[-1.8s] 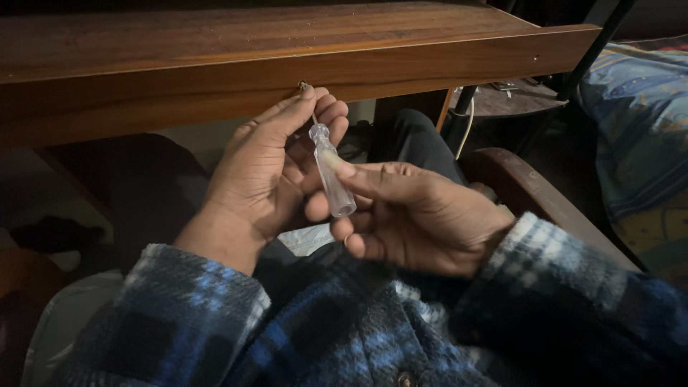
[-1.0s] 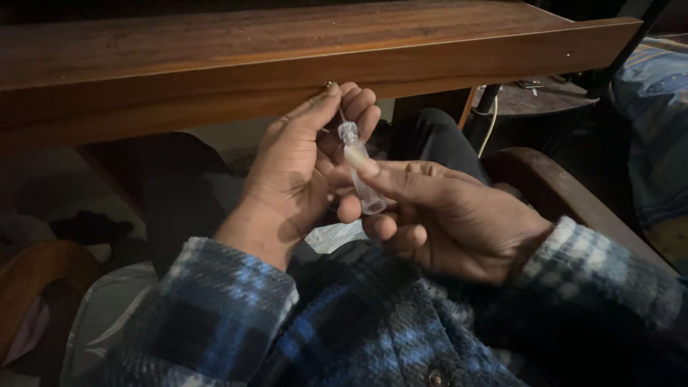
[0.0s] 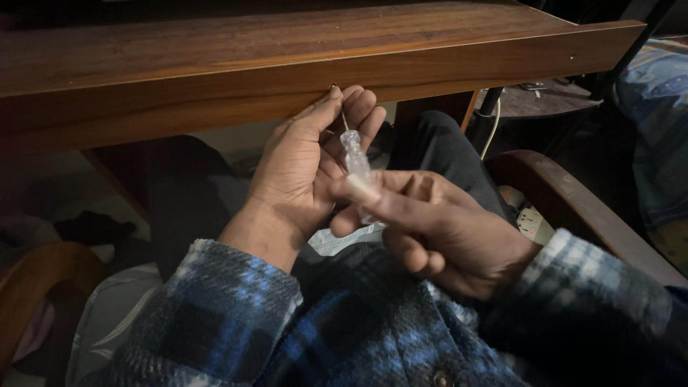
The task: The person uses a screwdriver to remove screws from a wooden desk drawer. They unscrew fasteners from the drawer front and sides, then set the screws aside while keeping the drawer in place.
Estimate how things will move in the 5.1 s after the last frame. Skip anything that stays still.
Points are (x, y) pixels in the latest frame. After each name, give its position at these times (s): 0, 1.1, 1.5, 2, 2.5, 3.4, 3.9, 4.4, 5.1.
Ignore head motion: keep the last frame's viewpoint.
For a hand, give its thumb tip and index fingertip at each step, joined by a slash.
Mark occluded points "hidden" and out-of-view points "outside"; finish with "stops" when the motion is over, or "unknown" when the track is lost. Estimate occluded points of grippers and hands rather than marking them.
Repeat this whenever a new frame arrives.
clear-handled screwdriver: (356, 159) (360, 146) (360, 150) (352, 163) (350, 163) (359, 156) (363, 154) (362, 158) (367, 154)
right hand: (374, 189)/(348, 199) (360, 146)/(331, 163) (388, 144)/(326, 151) (371, 142)/(325, 165) (367, 173)/(336, 178) (363, 163)/(355, 181) (373, 145)/(347, 157) (377, 161)/(342, 171) (402, 150)/(350, 176)

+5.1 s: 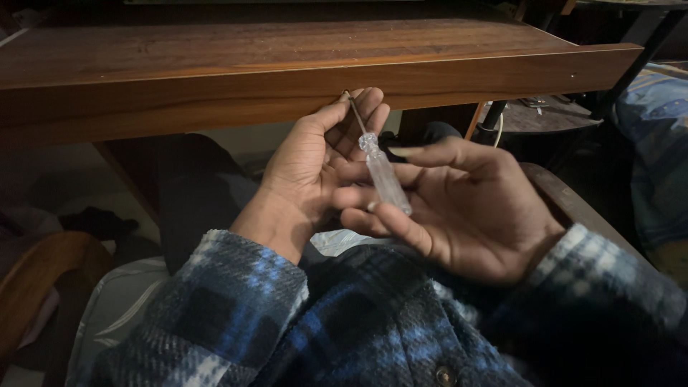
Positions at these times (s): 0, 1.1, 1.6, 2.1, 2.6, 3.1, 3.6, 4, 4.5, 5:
right hand: (412, 159)/(359, 182) (409, 163)/(369, 170) (395, 187)/(356, 178) (394, 170)/(363, 181) (387, 174)/(372, 182) (402, 169)/(371, 176) (409, 151)/(373, 165) (417, 166)/(376, 171) (403, 171)/(373, 182) (385, 176)/(362, 181)

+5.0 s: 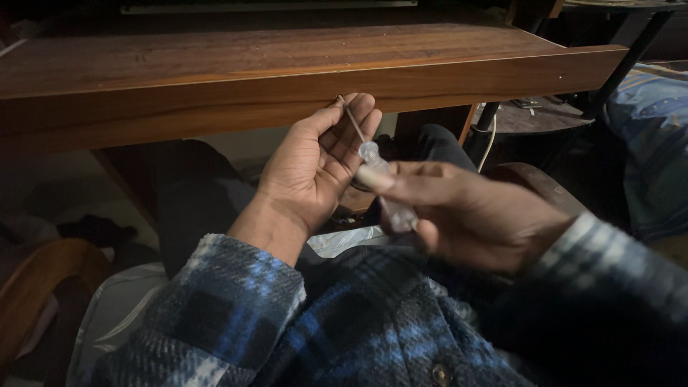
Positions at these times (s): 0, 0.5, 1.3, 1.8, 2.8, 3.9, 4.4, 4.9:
clear-handled screwdriver: (377, 169) (375, 166) (382, 163) (379, 165) (375, 172) (379, 192) (472, 92) (487, 90)
left hand: (336, 103)/(355, 97) (336, 102)/(352, 97) (337, 103)/(356, 96) (337, 103)/(354, 97) (337, 105)/(356, 100) (345, 92)/(358, 91) (378, 113)/(380, 101) (400, 130)/(395, 98)
right hand: (380, 179)/(358, 184) (395, 171)/(356, 180) (419, 167)/(368, 174) (420, 164)/(370, 172) (415, 175)/(359, 181) (391, 227)/(362, 220) (434, 118)/(417, 124) (443, 117)/(439, 142)

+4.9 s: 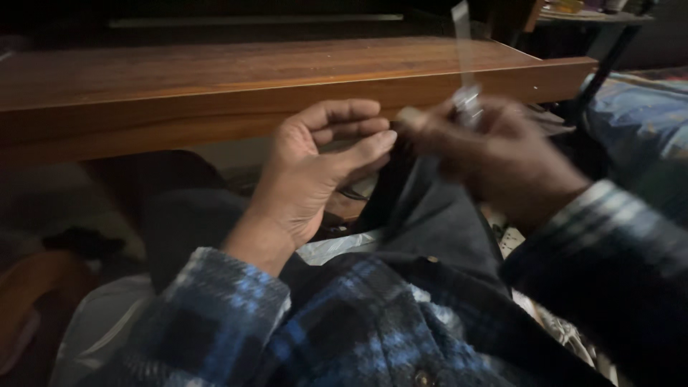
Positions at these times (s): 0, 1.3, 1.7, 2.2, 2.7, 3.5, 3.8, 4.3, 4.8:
clear-handled screwdriver: (467, 99) (391, 67) (153, 158) outside outside outside outside outside outside
left hand: (382, 139)/(377, 107) (152, 34)/(171, 99) outside outside outside outside outside outside outside
right hand: (425, 124)/(423, 148) (388, 84)/(381, 95) (140, 156)/(124, 186) outside outside outside outside outside outside

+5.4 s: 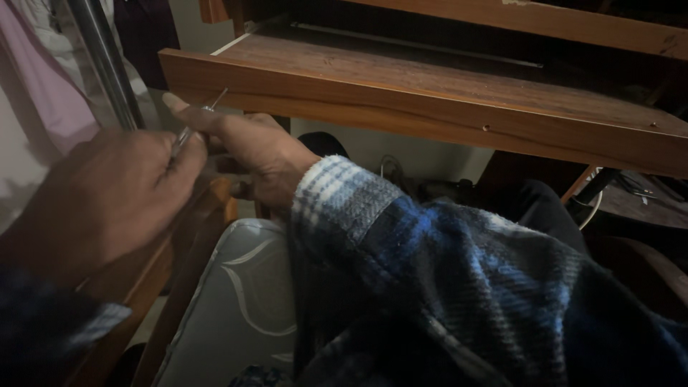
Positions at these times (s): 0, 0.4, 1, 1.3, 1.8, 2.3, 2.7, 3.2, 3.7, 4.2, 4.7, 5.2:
clear-handled screwdriver: (191, 127) (183, 117) (186, 117) (185, 129) (176, 109) (179, 125) (189, 129) (194, 133) (191, 135) (172, 122) (185, 132) (176, 130)
small metal screw: (227, 89) (226, 88) (223, 92) (220, 88) (226, 87) (224, 89) (212, 89) (194, 84) (197, 82) (193, 86) (204, 88) (204, 90)
left hand: (196, 157)/(162, 200) (169, 119)/(157, 159) (165, 133)/(129, 197) (197, 180)/(171, 184) (148, 101)/(128, 134) (178, 146)/(164, 167) (179, 127)/(183, 175) (180, 122)/(191, 170) (195, 148)/(190, 188) (156, 112)/(149, 153) (181, 154)/(154, 176) (150, 113)/(181, 158)
right hand: (183, 109)/(193, 135) (188, 94)/(169, 133) (189, 118)/(176, 135) (187, 115)/(189, 140) (191, 94)/(171, 122) (199, 117)/(187, 131) (188, 101)/(177, 132) (193, 107)/(159, 128) (193, 112)/(180, 138) (192, 106)/(163, 134) (198, 115)/(176, 133) (188, 107)/(167, 130)

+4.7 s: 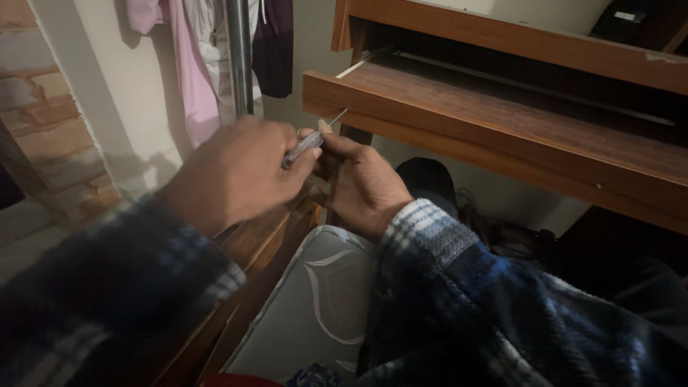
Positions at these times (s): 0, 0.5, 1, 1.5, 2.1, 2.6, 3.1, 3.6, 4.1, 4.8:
left hand: (306, 158)/(280, 172) (291, 122)/(306, 162) (302, 124)/(296, 166) (309, 136)/(293, 174) (318, 148)/(294, 178) (315, 137)/(306, 190) (321, 135)/(314, 174) (312, 132)/(313, 172) (309, 135)/(305, 175) (301, 122)/(308, 157)
right hand: (328, 129)/(306, 141) (323, 121)/(299, 137) (326, 124)/(301, 142) (329, 111)/(299, 134) (331, 114)/(306, 128) (335, 112)/(294, 139) (337, 110)/(304, 134) (332, 117)/(300, 141) (331, 112)/(298, 140) (330, 111)/(311, 144)

